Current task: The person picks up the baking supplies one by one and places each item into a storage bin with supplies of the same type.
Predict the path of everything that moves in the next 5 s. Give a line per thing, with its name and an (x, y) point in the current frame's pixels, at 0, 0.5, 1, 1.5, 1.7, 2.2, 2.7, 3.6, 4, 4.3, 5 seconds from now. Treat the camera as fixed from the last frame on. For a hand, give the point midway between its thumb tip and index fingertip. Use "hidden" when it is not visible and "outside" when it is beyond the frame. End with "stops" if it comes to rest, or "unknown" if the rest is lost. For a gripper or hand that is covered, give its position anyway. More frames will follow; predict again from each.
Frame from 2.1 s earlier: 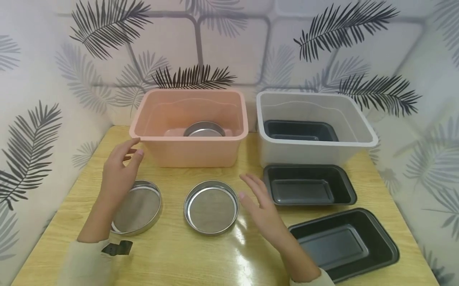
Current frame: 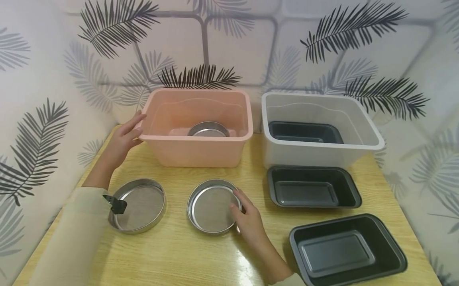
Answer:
round steel sieve: (214, 207) (213, 204) (220, 195) (238, 177) (240, 163) (240, 138) (230, 116) (212, 105) (207, 109) (205, 111) (203, 120)
right hand: (232, 192) (234, 193) (244, 187) (260, 167) (262, 155) (261, 132) (251, 112) (231, 101) (224, 103) (220, 103) (213, 110)

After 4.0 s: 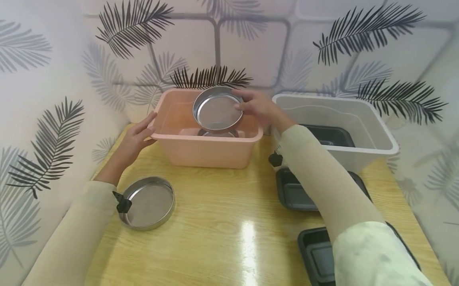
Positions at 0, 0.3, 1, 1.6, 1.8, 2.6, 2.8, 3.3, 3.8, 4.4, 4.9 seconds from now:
round steel sieve: (218, 110) (216, 111) (214, 120) (212, 125) (212, 126) (216, 127) stops
right hand: (234, 104) (231, 103) (224, 111) (220, 118) (219, 117) (215, 104) (214, 102) (197, 138) (186, 173) (174, 185) (172, 188)

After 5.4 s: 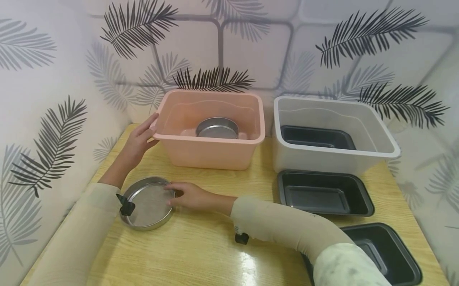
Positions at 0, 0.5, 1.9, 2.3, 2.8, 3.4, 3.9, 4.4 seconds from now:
round steel sieve: (148, 203) (159, 200) (182, 187) (178, 173) (181, 144) (198, 114) (208, 110) (209, 114)
right hand: (171, 191) (179, 184) (204, 170) (204, 158) (207, 134) (222, 111) (228, 106) (226, 107)

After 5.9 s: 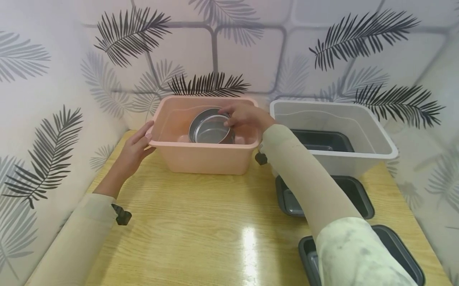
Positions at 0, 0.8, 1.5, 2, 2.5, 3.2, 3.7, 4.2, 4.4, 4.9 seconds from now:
black loaf pan: (296, 199) (296, 199) (296, 199) (296, 199) (296, 199) (296, 199) (296, 199) (296, 199) (296, 199) (331, 206)
left hand: (160, 130) (160, 129) (159, 129) (157, 137) (160, 151) (218, 168) (241, 176) (266, 178) (274, 180) (281, 181)
right hand: (224, 122) (227, 111) (262, 110) (304, 111) (348, 119) (375, 135) (377, 142) stops

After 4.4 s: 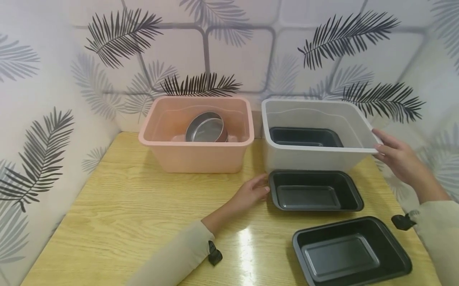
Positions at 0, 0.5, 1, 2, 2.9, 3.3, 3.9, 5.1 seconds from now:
black loaf pan: (316, 191) (317, 192) (318, 191) (321, 188) (332, 152) (320, 129) (312, 115) (309, 130)
left hand: (267, 177) (274, 178) (274, 179) (272, 173) (270, 144) (261, 127) (264, 112) (286, 117)

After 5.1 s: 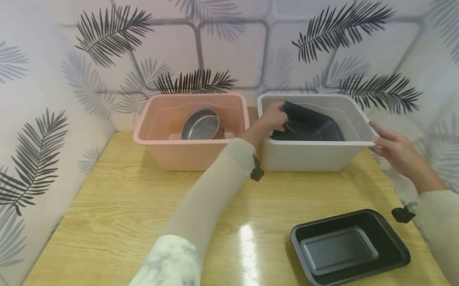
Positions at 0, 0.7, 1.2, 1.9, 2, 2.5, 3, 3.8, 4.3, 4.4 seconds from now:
black loaf pan: (349, 246) (349, 246) (349, 246) (349, 246) (349, 246) (349, 246) (350, 248) (350, 247) (348, 243) (344, 237)
left hand: (281, 112) (282, 116) (288, 112) (290, 146) (288, 156) (291, 200) (295, 224) (300, 232) (296, 225) (293, 221)

